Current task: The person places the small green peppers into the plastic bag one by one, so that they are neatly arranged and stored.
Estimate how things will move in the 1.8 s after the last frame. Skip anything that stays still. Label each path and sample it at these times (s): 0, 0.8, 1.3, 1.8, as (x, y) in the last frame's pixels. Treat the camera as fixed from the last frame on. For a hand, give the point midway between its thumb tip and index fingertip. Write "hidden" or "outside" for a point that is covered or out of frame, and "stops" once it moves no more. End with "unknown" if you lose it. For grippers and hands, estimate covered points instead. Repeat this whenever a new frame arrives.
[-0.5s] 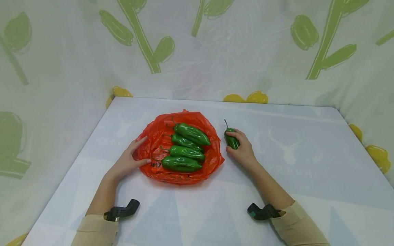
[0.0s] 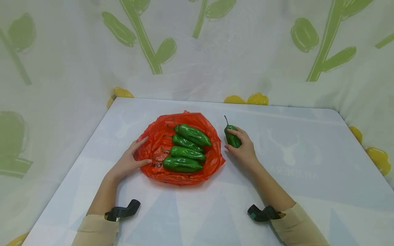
small green pepper: (233, 136) (223, 130) (213, 129) (195, 134)
right hand: (226, 138) (216, 132) (206, 132) (189, 140)

